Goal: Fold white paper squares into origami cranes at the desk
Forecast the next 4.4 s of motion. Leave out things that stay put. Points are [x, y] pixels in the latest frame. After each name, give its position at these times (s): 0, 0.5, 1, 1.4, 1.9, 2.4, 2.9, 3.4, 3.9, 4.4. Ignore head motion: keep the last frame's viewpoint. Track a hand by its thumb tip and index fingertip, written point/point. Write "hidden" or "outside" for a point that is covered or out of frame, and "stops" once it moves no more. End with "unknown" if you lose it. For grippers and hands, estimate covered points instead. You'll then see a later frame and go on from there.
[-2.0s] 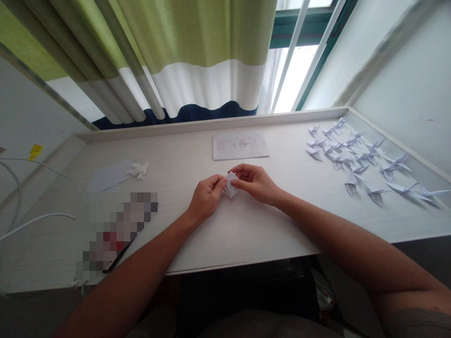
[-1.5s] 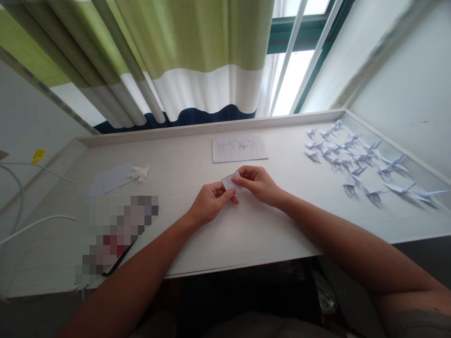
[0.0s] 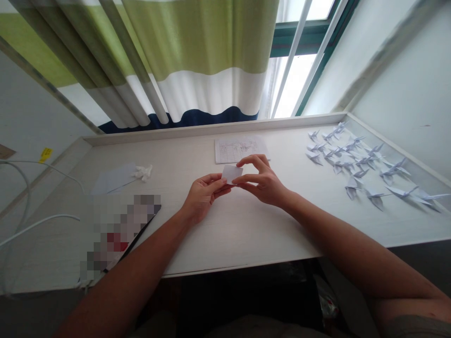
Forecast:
left hand: [228, 179]/[226, 177] [234, 183]/[228, 183] [238, 182]/[235, 184] [238, 184]/[233, 189] [241, 187]/[236, 190] stops
right hand: [236, 183]/[233, 186] [236, 183]/[234, 184] [235, 178]/[235, 181] [235, 177]/[238, 179] [237, 177]/[237, 179] [236, 179]/[236, 180] [234, 178]/[236, 180] [236, 179]/[236, 180] [236, 177]/[238, 179] [237, 175]/[239, 177]

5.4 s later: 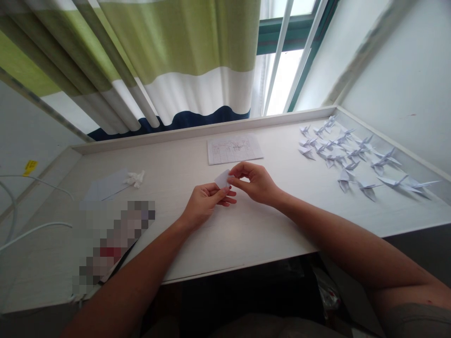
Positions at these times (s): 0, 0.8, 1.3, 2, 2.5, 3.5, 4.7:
partly folded white origami paper: [223, 179] [222, 180] [222, 178] [222, 180] [223, 182] [225, 179] [229, 192]
left hand: [234, 187]/[233, 190] [234, 189]/[233, 188] [232, 187]/[232, 186] [231, 189]/[232, 191] [233, 193]/[233, 200] [231, 185]/[230, 189] [235, 197]/[235, 201]
right hand: [227, 180]/[231, 178] [225, 179]/[227, 185] [226, 179]/[227, 184] [224, 184]/[226, 184] [221, 188]/[232, 191] [226, 177]/[234, 186] [229, 191]/[229, 191]

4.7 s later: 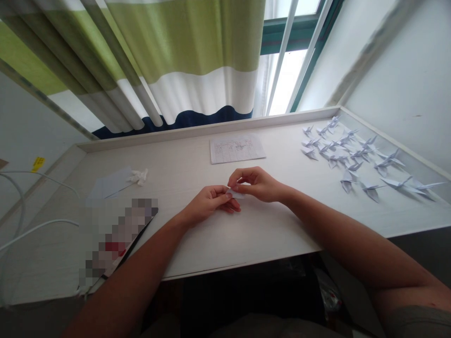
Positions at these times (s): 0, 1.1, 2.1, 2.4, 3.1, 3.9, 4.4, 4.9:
partly folded white origami paper: [232, 191] [231, 183] [235, 186] [233, 183] [230, 186] [229, 187] [226, 183] [226, 183]
left hand: [238, 195]/[237, 200] [231, 181]/[232, 191] [239, 190]/[238, 196] [238, 187]/[237, 193] [231, 183]/[229, 187] [233, 184]/[229, 187] [228, 180]/[224, 184] [228, 180]/[224, 184]
right hand: [232, 189]/[231, 190] [230, 181]/[229, 176] [229, 179]/[232, 185] [229, 176]/[228, 183] [227, 189]/[235, 192] [226, 186]/[229, 189] [224, 186]/[231, 190] [224, 181]/[231, 189]

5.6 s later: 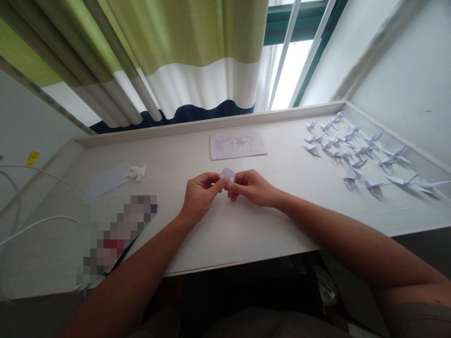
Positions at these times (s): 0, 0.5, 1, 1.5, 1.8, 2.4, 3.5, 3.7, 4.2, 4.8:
left hand: [230, 178]/[225, 180] [228, 177]/[224, 183] [230, 179]/[224, 181] [230, 179]/[225, 184] [229, 178]/[224, 186] [232, 182]/[225, 185] [228, 176]/[222, 180] [227, 175]/[221, 179] [234, 180]/[228, 191] [235, 181]/[233, 191]
right hand: [221, 189]/[229, 194] [222, 190]/[229, 195] [228, 178]/[228, 194] [228, 181]/[230, 197] [228, 181]/[230, 197] [221, 197]/[229, 198] [228, 194]/[234, 199] [226, 194]/[230, 198] [223, 193]/[231, 198] [225, 181]/[236, 181]

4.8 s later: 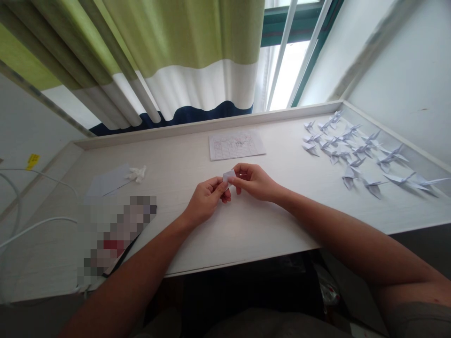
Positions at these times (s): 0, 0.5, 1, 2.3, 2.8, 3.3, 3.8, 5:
partly folded white origami paper: [229, 177] [232, 179] [231, 177] [230, 178] [229, 190] [232, 192] [232, 193] [227, 183]
left hand: [234, 181]/[232, 191] [235, 185]/[234, 194] [230, 181]/[229, 189] [231, 188]/[227, 190] [228, 191]/[231, 182] [229, 194]/[227, 192] [228, 193]/[229, 187] [227, 180]/[222, 176]
right hand: [224, 181]/[235, 181] [227, 179]/[230, 179] [229, 177]/[226, 171] [230, 175]/[232, 171] [238, 187]/[230, 188] [238, 189]/[238, 193] [237, 191]/[229, 185] [226, 182]/[229, 180]

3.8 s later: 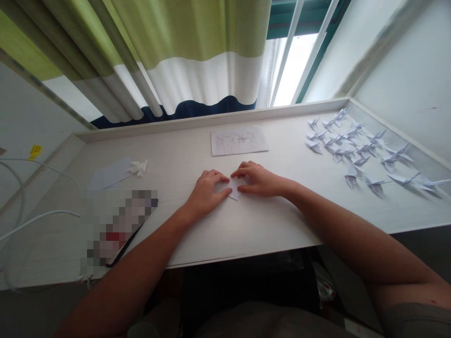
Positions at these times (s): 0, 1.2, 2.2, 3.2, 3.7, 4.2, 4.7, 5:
partly folded white origami paper: [233, 189] [228, 179] [229, 179] [228, 181] [228, 177] [228, 177] [226, 175] [224, 173]
left hand: [229, 189]/[230, 183] [228, 175]/[223, 171] [229, 174]/[224, 171] [228, 173]/[221, 172] [227, 172]/[219, 171] [229, 173]/[220, 169] [226, 172]/[220, 168] [224, 171]/[218, 168]
right hand: [238, 187]/[230, 181] [227, 177]/[230, 175] [228, 172]/[229, 172] [231, 177]/[227, 179] [227, 173]/[229, 172] [228, 176]/[227, 173] [230, 170]/[226, 170] [230, 171]/[228, 168]

